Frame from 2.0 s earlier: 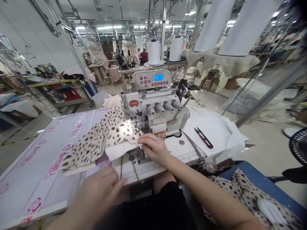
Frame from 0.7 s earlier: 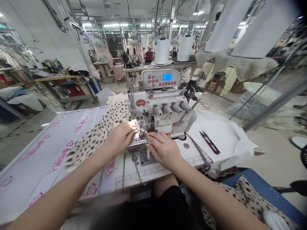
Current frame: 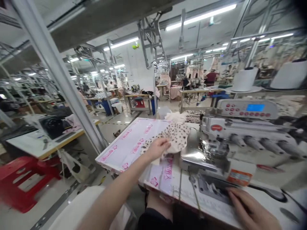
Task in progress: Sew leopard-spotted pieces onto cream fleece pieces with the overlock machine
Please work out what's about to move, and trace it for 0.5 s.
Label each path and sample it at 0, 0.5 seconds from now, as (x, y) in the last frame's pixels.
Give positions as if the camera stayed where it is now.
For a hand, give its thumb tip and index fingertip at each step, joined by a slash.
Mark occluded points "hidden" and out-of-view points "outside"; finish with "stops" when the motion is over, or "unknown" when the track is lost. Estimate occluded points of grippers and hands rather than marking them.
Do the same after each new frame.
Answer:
leopard-spotted hood piece with ears and cream band: (170, 137) (153, 182)
left hand: (172, 143)/(173, 149) (155, 204)/(156, 205)
right hand: (231, 199)/(227, 193) (162, 178)/(163, 168)

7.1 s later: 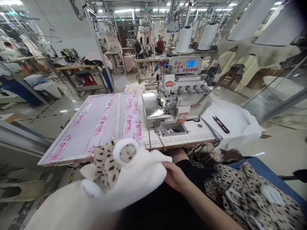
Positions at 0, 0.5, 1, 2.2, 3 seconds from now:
leopard-spotted hood piece with ears and cream band: (122, 172) (119, 176) (131, 170) (155, 152) (142, 143)
right hand: (163, 164)/(158, 161) (164, 150)/(161, 147) (168, 131)/(167, 132) (168, 99)/(171, 106) (165, 133)/(166, 128)

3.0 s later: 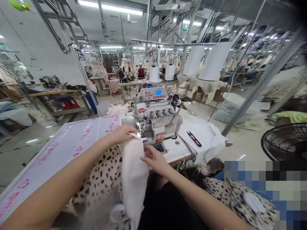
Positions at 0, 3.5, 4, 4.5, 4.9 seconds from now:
leopard-spotted hood piece with ears and cream band: (113, 179) (117, 165) stops
cream fleece piece: hidden hidden (150, 217) (104, 214) (101, 219)
right hand: (143, 159)/(143, 152) (203, 204)/(199, 182) (192, 194)/(191, 195) (153, 205)/(154, 202) (148, 187)/(145, 182)

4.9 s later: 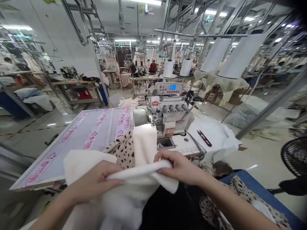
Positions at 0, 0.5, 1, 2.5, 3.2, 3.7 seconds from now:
cream fleece piece: (118, 188) (125, 176) (134, 166) (141, 160) (140, 158) (146, 156)
left hand: (124, 181)/(122, 184) (144, 131)/(144, 125) (152, 126)/(145, 129) (152, 127)/(151, 127) (157, 135)/(157, 125) (151, 129)/(151, 129)
right hand: (160, 171)/(157, 167) (148, 128)/(147, 128) (154, 175)/(149, 174) (153, 164)/(162, 170) (157, 157)/(164, 163) (163, 161)/(176, 164)

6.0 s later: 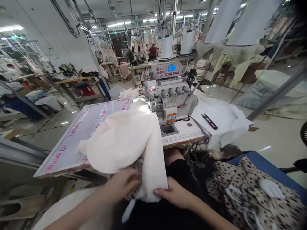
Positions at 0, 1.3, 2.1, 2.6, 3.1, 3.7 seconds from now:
leopard-spotted hood piece with ears and cream band: (137, 179) (127, 158) hidden hidden hidden hidden
cream fleece piece: (125, 144) (142, 134) (133, 155) (134, 153) stops
right hand: (155, 192)/(151, 193) (158, 195)/(154, 200) (156, 208)/(155, 209) (155, 199)/(158, 204) (159, 198)/(157, 201) (175, 176)/(158, 201)

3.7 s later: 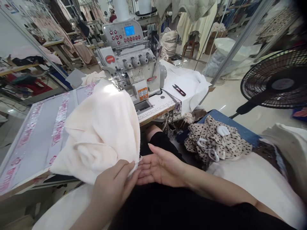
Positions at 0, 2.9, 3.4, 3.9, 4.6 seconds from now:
cream fleece piece: (101, 134) (109, 124) (112, 118) (108, 115) (106, 117)
left hand: (134, 170)/(135, 166) (80, 115)/(81, 116) (88, 109)/(84, 108) unknown
right hand: (148, 143)/(133, 169) (148, 149)/(142, 155) (149, 140)/(150, 145) (149, 129)/(146, 135) (143, 128)/(142, 132)

